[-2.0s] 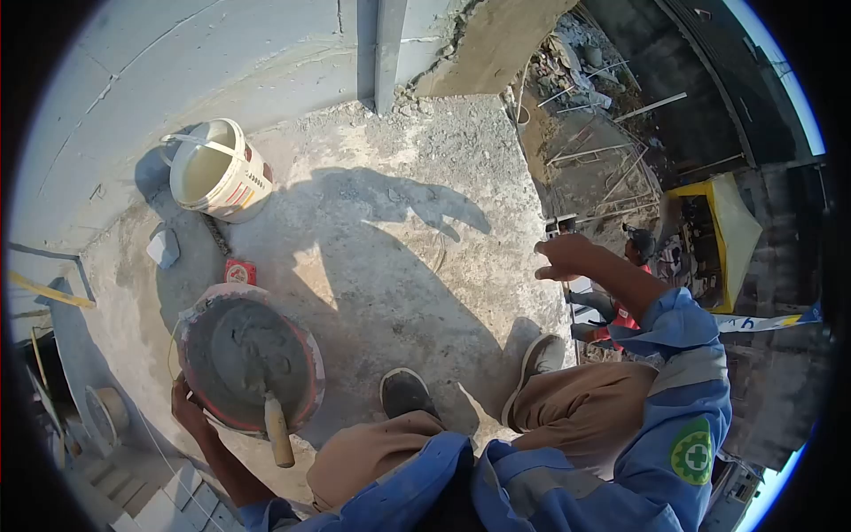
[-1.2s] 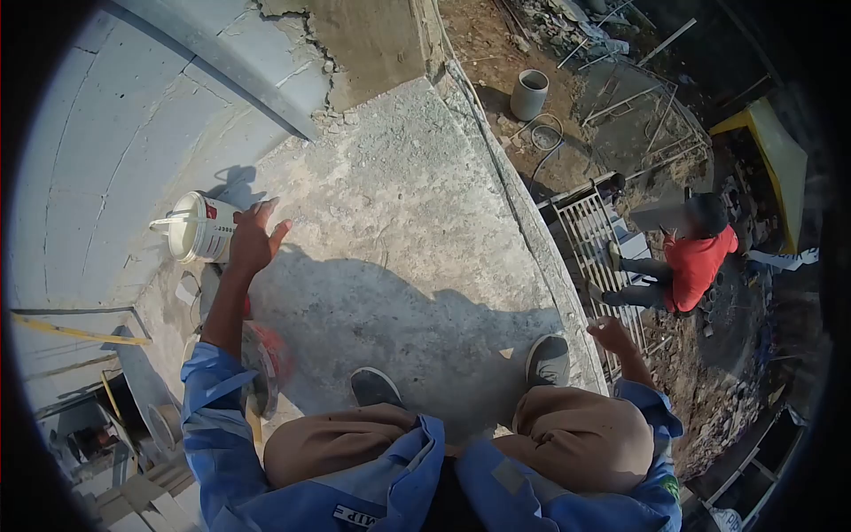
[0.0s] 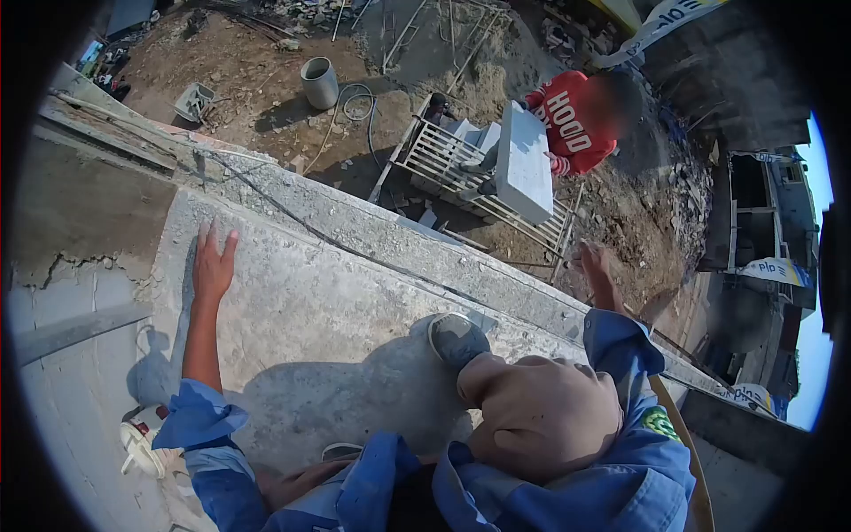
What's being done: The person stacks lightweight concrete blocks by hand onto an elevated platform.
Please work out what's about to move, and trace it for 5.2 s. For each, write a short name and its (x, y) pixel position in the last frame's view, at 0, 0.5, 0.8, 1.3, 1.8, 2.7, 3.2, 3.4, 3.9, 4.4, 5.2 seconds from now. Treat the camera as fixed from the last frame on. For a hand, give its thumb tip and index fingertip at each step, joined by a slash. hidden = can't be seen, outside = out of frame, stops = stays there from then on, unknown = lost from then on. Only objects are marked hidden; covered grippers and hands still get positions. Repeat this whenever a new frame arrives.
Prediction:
long white concrete block: (524, 162) (524, 162) (510, 190) (414, 216) (213, 322) (146, 308) (153, 302) (154, 305) (154, 300) stops
long white concrete block: hidden hidden hidden hidden hidden hidden hidden hidden (431, 107) (431, 107) (372, 224)
left hand: (233, 235)/(212, 220) (476, 236)/(444, 228) (494, 243)/(465, 247) (362, 270)/(324, 266) (192, 431)/(198, 411) (128, 410)/(133, 407) (129, 410)/(137, 423) (126, 411)/(134, 422) (131, 411)/(132, 432) (262, 299)/(229, 268) (284, 307)/(289, 299)
right hand: (577, 240)/(573, 249) (583, 202)/(561, 215) (562, 172)/(537, 181) (498, 169)/(466, 166) (222, 266)/(224, 258) (130, 210)/(148, 185) (142, 205)/(171, 169) (140, 218)/(170, 177) (161, 223)/(178, 196) (487, 181)/(482, 190) (471, 169)/(439, 168)

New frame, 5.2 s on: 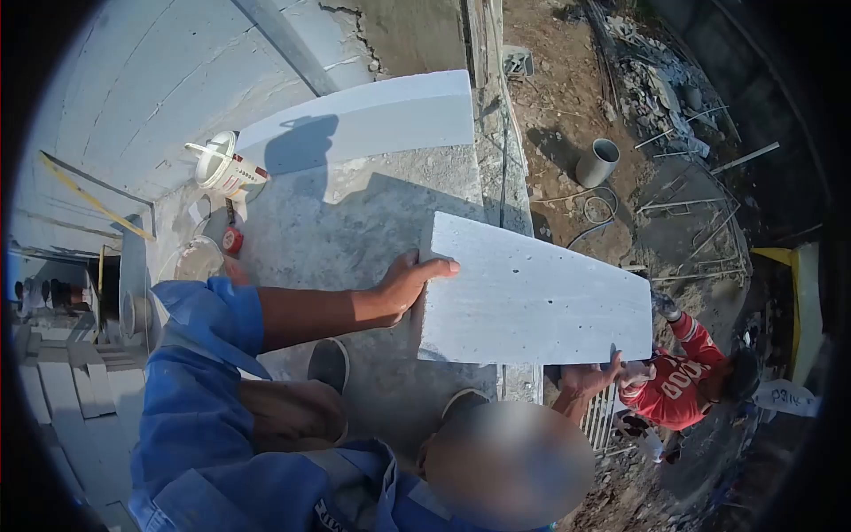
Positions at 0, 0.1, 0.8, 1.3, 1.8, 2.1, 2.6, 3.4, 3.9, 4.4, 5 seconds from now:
long white concrete block: (532, 295) (488, 278) (375, 175) (373, 147) (373, 150) (374, 165) (364, 180) (365, 211) (370, 210) (368, 182) (367, 181)
left hand: (454, 266)/(455, 264) (372, 245)/(389, 253) (243, 172)/(259, 177) (235, 153)/(254, 156) (243, 157)/(249, 160) (238, 164)/(240, 169) (231, 177)/(233, 188) (229, 197)/(235, 205) (234, 199)/(238, 205) (229, 187)/(238, 189) (230, 188)/(238, 187)
right hand: (624, 354)/(609, 327) (596, 333)/(582, 311) (378, 152)/(393, 160) (438, 118)/(458, 140) (464, 107)/(487, 115) (471, 124)/(493, 139) (468, 131)/(483, 153) (465, 180)/(494, 194) (485, 173)/(502, 178) (477, 135)/(477, 137) (479, 138)/(483, 139)

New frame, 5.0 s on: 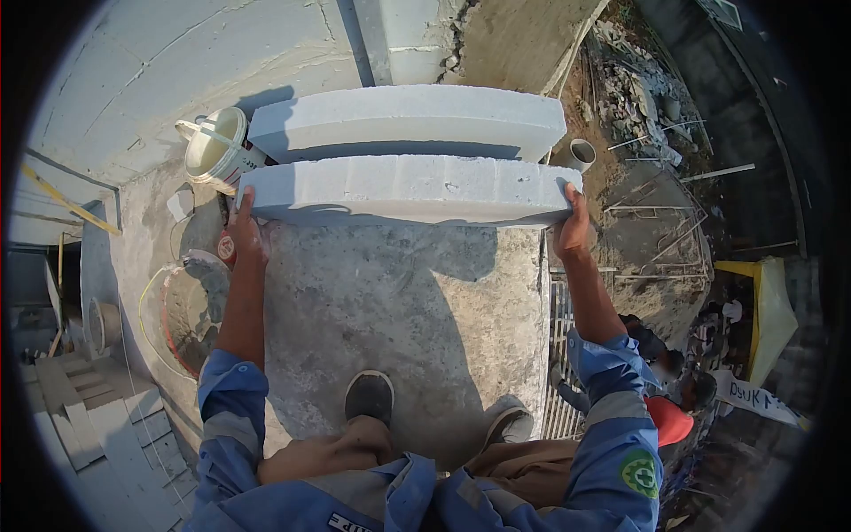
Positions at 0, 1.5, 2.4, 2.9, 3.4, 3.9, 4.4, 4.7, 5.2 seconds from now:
long white concrete block: (410, 190) (410, 161) stops
long white concrete block: hidden (608, 384) (489, 313) (419, 256) (421, 231) (418, 212) (412, 212) (415, 214) (411, 203)
left hand: (246, 190)/(249, 185) (646, 418)/(634, 397) (367, 357)/(388, 332) (256, 302)/(283, 277) (276, 250)/(272, 245) (281, 222)/(268, 240) (287, 228)/(258, 236) (373, 223)/(315, 189) (396, 242)/(374, 191)
right hand: (571, 184)/(558, 176) (637, 430)/(615, 415) (614, 373)/(600, 347) (508, 275)/(499, 271) (538, 271)/(521, 285) (584, 232)/(574, 223) (573, 229)/(566, 228) (568, 233)/(563, 229) (593, 336)/(603, 292)

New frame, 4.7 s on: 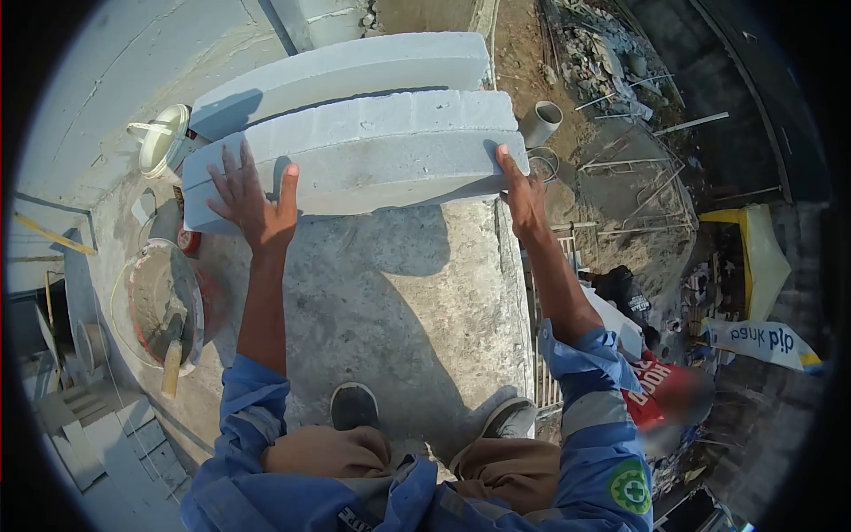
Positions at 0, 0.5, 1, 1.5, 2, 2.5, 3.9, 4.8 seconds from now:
long white concrete block: (356, 173) (348, 155) stops
long white concrete block: (612, 319) (612, 319) (594, 330) (570, 352) (421, 284) (373, 245) (351, 199) (351, 199)
long white concrete block: hidden hidden hidden hidden hidden hidden (637, 320) (643, 357)
left hand: (296, 173)/(237, 150) (322, 190)/(292, 142) (606, 345)/(558, 316) (593, 372)/(544, 339) (276, 318)/(301, 305) (202, 302)/(233, 273) (210, 288)/(221, 275) (635, 358)/(600, 328)
right hand: (502, 153)/(504, 156) (552, 260)/(561, 217) (622, 370)/(593, 363) (625, 363)/(609, 340) (549, 297)/(534, 281) (452, 256)/(448, 254) (545, 204)/(531, 206) (638, 364)/(622, 339)

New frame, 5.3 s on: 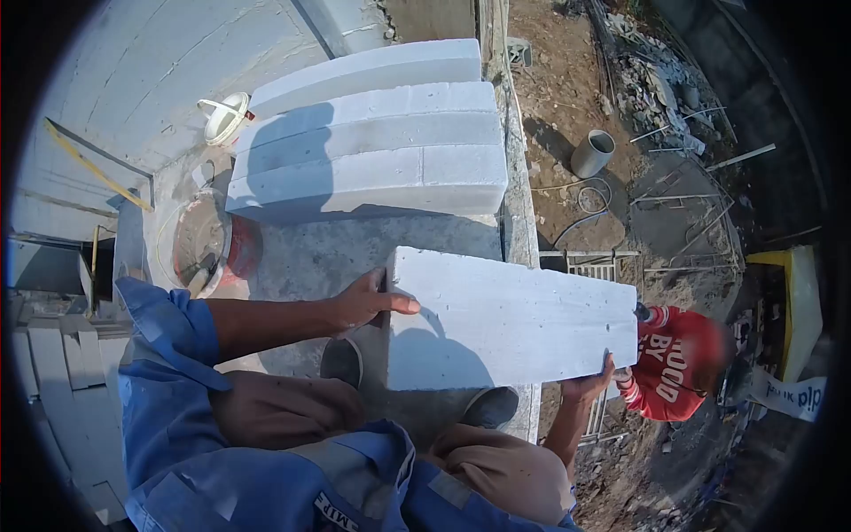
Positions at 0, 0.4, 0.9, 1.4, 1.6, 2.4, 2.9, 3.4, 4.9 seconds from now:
long white concrete block: (508, 323) (356, 275) (359, 223) (351, 222) (352, 224) (377, 223) (370, 215) stops
short white concrete block: hidden hidden hidden hidden hidden hidden (624, 364) (605, 368) (328, 292)
left hand: (414, 305)/(409, 286) (259, 267)/(285, 263) (252, 244)/(279, 241) (237, 233)/(243, 228) (229, 238)/(235, 235) (235, 241)/(246, 231) (368, 318)/(370, 311) (597, 375)/(558, 347) (237, 281)/(263, 277)
right hand: (612, 357)/(600, 335) (480, 278)/(482, 272) (474, 230)/(485, 257) (513, 170)/(503, 177) (497, 176)/(492, 180) (495, 200)/(509, 202) (576, 408)/(567, 418) (624, 400)/(615, 383) (359, 324)/(388, 302)

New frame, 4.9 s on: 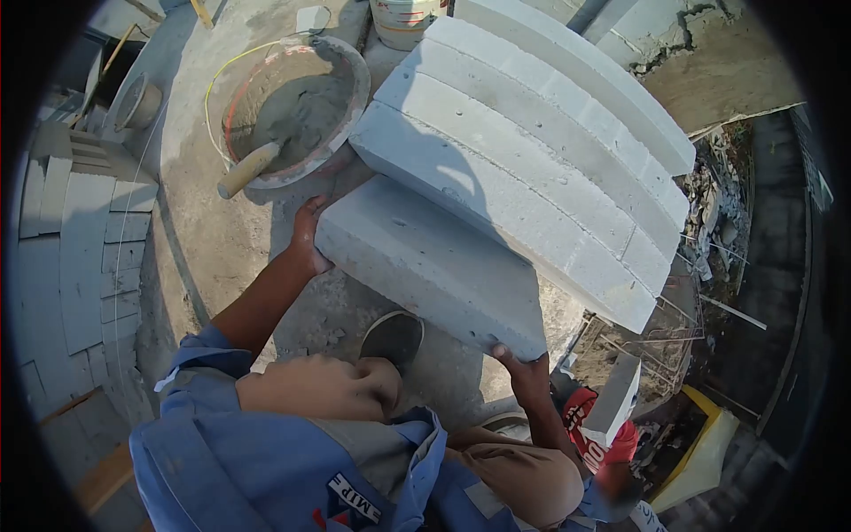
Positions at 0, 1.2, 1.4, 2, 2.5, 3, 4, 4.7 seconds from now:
short white concrete block: (432, 266) (431, 282) (353, 348) (261, 399) (230, 441) (233, 433) hidden hidden
short white concrete block: (612, 399) (595, 405) (584, 402) (462, 369) (274, 338) (202, 369) hidden hidden
short white concrete block: hidden hidden hidden hidden hidden hidden (595, 432) (602, 407)
left hand: (321, 192)/(356, 202) (419, 316)/(442, 272) (357, 377)/(328, 337) (271, 435)/(228, 408) (223, 461)/(205, 437) (221, 451)/(205, 430) (233, 375)/(226, 359) (592, 410)/(580, 363)
right hand: (497, 350)/(510, 326) (604, 429)/(595, 412) (596, 422)/(594, 399) (503, 380)/(535, 324) (315, 322)/(332, 266) (236, 350)/(252, 333) (653, 408)/(670, 394) (579, 440)/(577, 421)

